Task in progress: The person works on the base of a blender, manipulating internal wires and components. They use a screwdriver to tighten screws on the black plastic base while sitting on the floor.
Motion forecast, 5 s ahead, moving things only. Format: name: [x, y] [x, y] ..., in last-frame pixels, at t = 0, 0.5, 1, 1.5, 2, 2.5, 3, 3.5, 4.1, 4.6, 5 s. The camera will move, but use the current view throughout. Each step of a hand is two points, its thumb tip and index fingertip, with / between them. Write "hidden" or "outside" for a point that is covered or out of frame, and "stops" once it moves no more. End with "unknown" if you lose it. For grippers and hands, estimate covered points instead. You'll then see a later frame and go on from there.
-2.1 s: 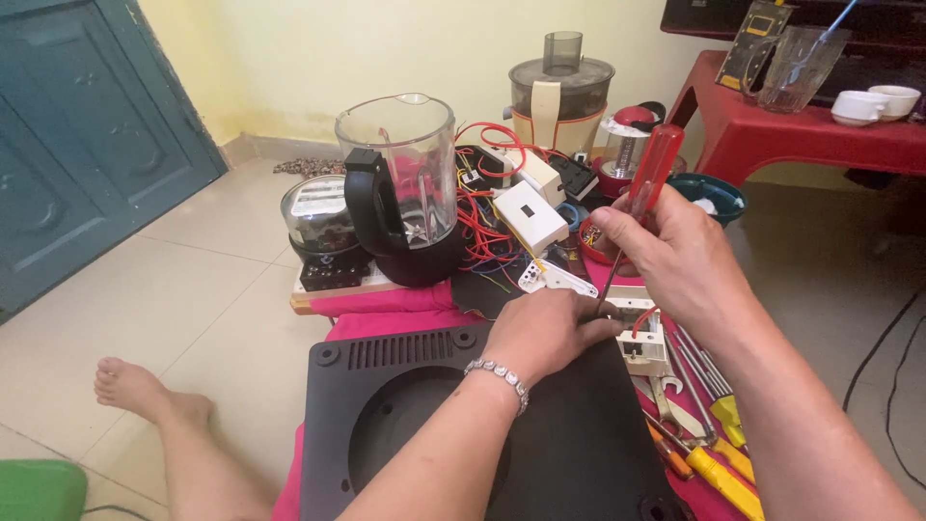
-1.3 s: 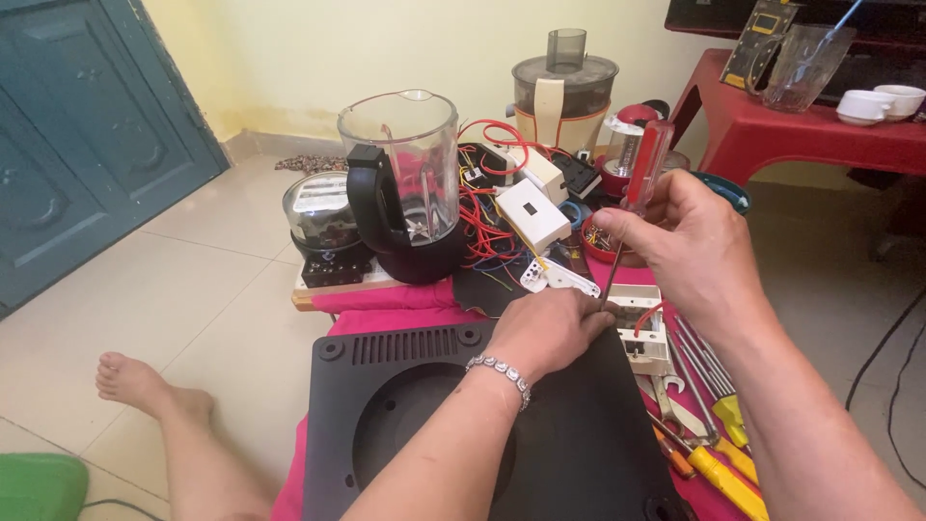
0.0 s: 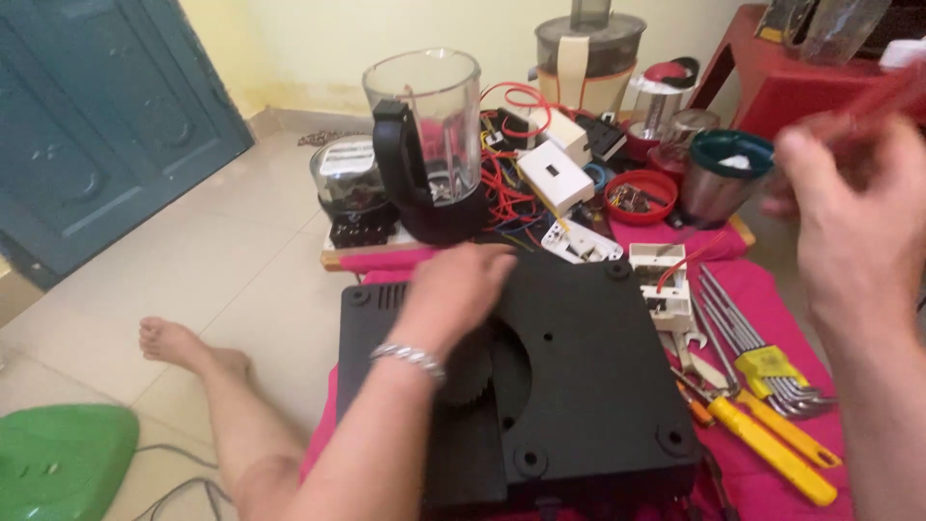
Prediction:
red-handled screwdriver: [846, 127] [740, 349] [741, 375] [743, 436] stops
left hand: [506, 262]/[502, 259] [368, 331]/[343, 306] [378, 325]/[331, 274] [651, 341]/[644, 318] [652, 368]/[657, 351] [641, 379]/[638, 376] [637, 371]/[628, 381] [643, 388]/[606, 391] [648, 391]/[619, 367] [638, 386]/[617, 374] [589, 318]/[591, 332]
right hand: [795, 149]/[815, 132] [755, 338]/[743, 337] [721, 349]/[702, 368] [867, 254]/[706, 224] [818, 278]/[705, 230] [688, 315]/[655, 265] [673, 324]/[652, 266] [653, 310]/[646, 252] [621, 329]/[626, 253] [640, 358]/[669, 227] [875, 279]/[820, 198]

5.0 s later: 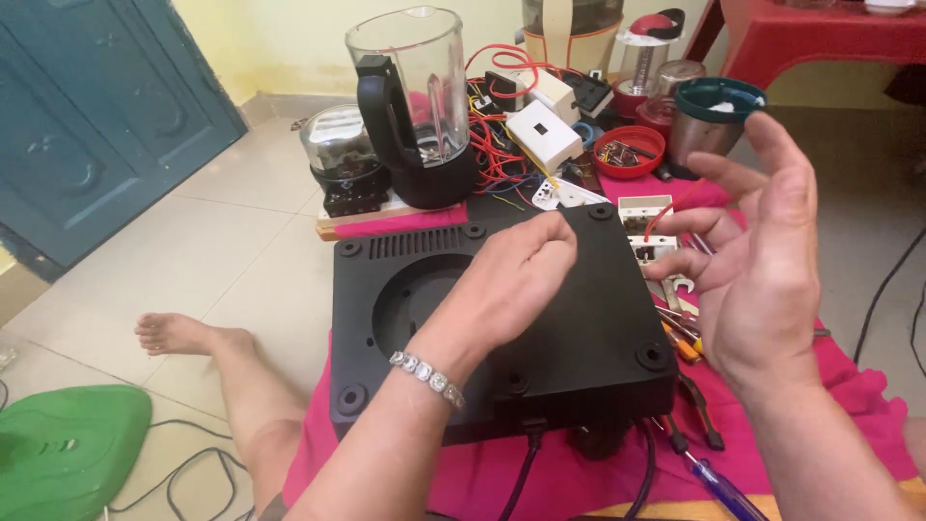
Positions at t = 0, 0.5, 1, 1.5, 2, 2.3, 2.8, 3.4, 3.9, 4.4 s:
left hand: [557, 251]/[562, 267] [618, 275]/[615, 274] [639, 278]/[638, 260] [617, 298]/[623, 295] [630, 310]/[612, 298] [639, 310]/[620, 301] [665, 295]/[638, 311] [651, 272]/[653, 298] [711, 283]/[720, 281] [678, 285]/[682, 285]
right hand: [796, 176]/[759, 119] [786, 178]/[749, 119] [774, 181]/[736, 126] [645, 239]/[662, 156] [624, 246]/[640, 166] [621, 250]/[651, 153] [689, 219]/[736, 125] [915, 159]/[902, 106] [897, 154]/[845, 80] [734, 192]/[748, 110]

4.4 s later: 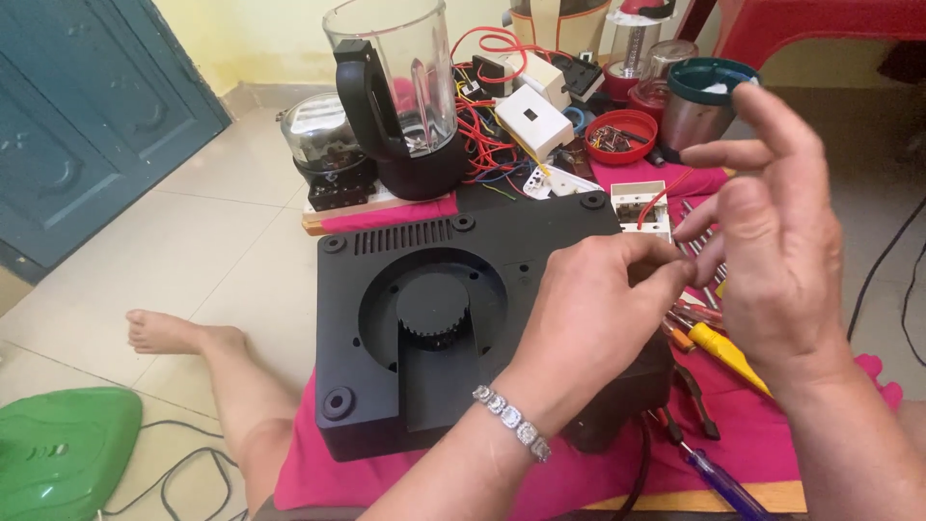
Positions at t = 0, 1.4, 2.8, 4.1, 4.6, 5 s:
left hand: [676, 277]/[680, 276] [732, 317]/[718, 282] [694, 280]/[676, 271] [549, 287]/[550, 281] [511, 253]/[524, 243] [422, 267]/[425, 259]
right hand: [735, 178]/[750, 90] outside/[907, 57] [893, 142]/[821, 92] [661, 304]/[658, 297] [632, 320]/[630, 321] [649, 313]/[642, 304]

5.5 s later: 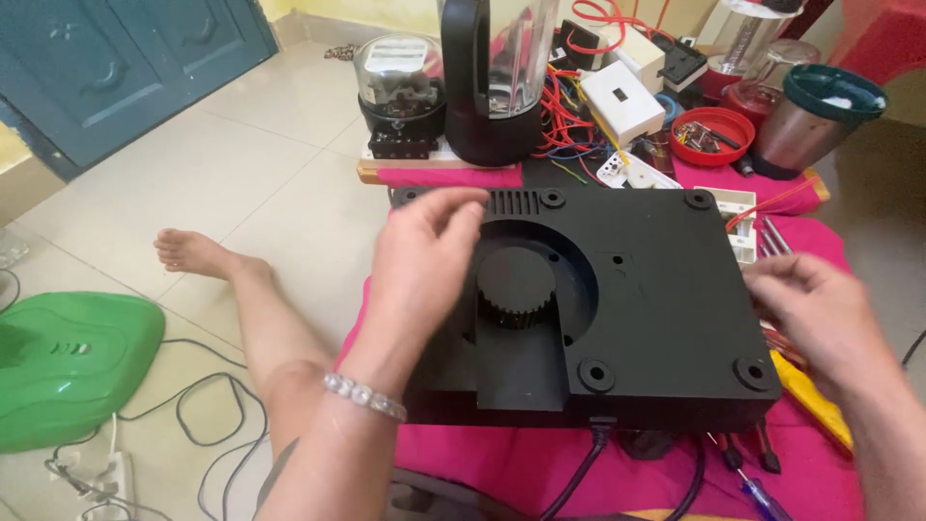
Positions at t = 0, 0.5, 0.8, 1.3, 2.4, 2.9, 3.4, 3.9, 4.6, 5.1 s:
red-handled screwdriver: [771, 336] [769, 334] [768, 332] [766, 330] [925, 202] [867, 202] [895, 189] [891, 172] [849, 186] [834, 140]
small silver screw: hidden [639, 232] [641, 231] [628, 247] [623, 232] [624, 224] [622, 226] [622, 226] [604, 225] [599, 238]
left hand: [472, 214]/[483, 201] [633, 252]/[644, 214] [630, 241]/[635, 229] [616, 254]/[620, 246] [612, 241]/[616, 235] [613, 235]/[616, 228] [612, 231]/[610, 231] [611, 234]/[612, 233] [593, 247]/[593, 212] [597, 253]/[592, 235]
right hand: [754, 286]/[747, 279] [666, 243]/[660, 228] [740, 222]/[724, 213] [771, 336]/[786, 338] [851, 187]/[845, 186] [792, 193]/[777, 190] [799, 190]/[793, 177] [789, 179]/[784, 173] [769, 189]/[756, 168] [735, 170]/[731, 148]

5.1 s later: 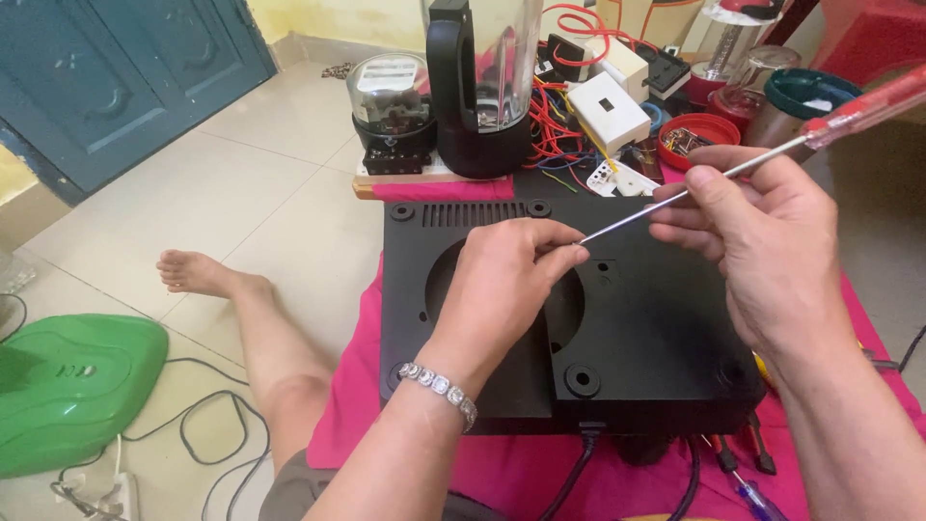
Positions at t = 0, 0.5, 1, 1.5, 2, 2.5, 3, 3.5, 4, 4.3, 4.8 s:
red-handled screwdriver: [789, 146] [678, 95] [609, 123] [590, 145] [584, 159] [577, 172] [572, 180] [569, 184] [565, 192] stops
small silver screw: [579, 245] [537, 228] [539, 256] [535, 267] hidden hidden hidden hidden hidden hidden hidden
left hand: [577, 258]/[573, 241] [523, 234]/[531, 215] [505, 232]/[517, 218] [502, 234]/[511, 223] [503, 231]/[512, 220] [504, 230]/[516, 220] [506, 231]/[517, 220] [506, 234]/[516, 221] [506, 235]/[516, 221] [552, 206]/[548, 183] [582, 213]/[568, 191]
right hand: [704, 176]/[701, 156] [610, 152]/[607, 106] [575, 184]/[559, 150] [559, 202]/[548, 160] [558, 215]/[549, 177] [553, 225]/[545, 190] [550, 235]/[564, 231] [548, 236]/[542, 206] [546, 242]/[565, 247] [546, 241]/[556, 242] [547, 246]/[556, 253]

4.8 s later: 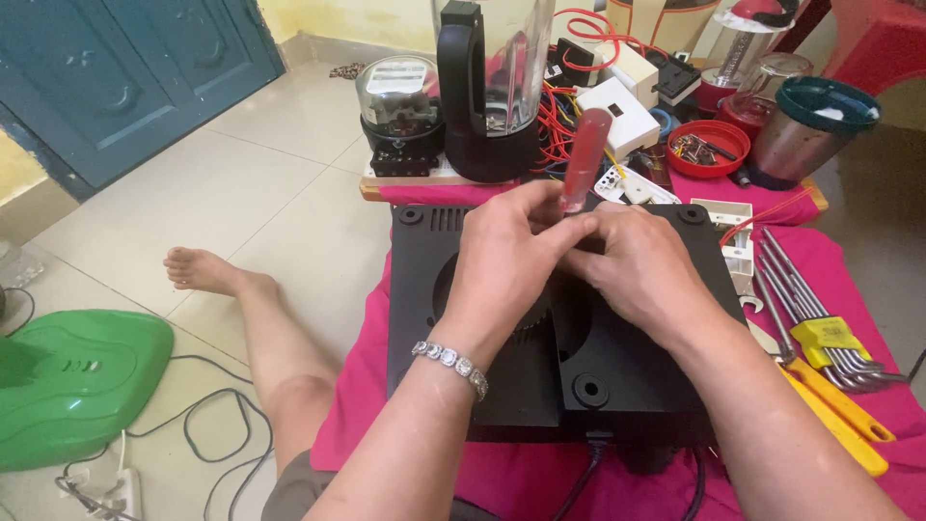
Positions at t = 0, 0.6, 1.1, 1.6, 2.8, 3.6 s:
left hand: [592, 223]/[577, 199] [575, 224]/[567, 177] [572, 220]/[563, 176] [568, 224]/[567, 183] [570, 217]/[566, 182] [596, 193]/[569, 167]

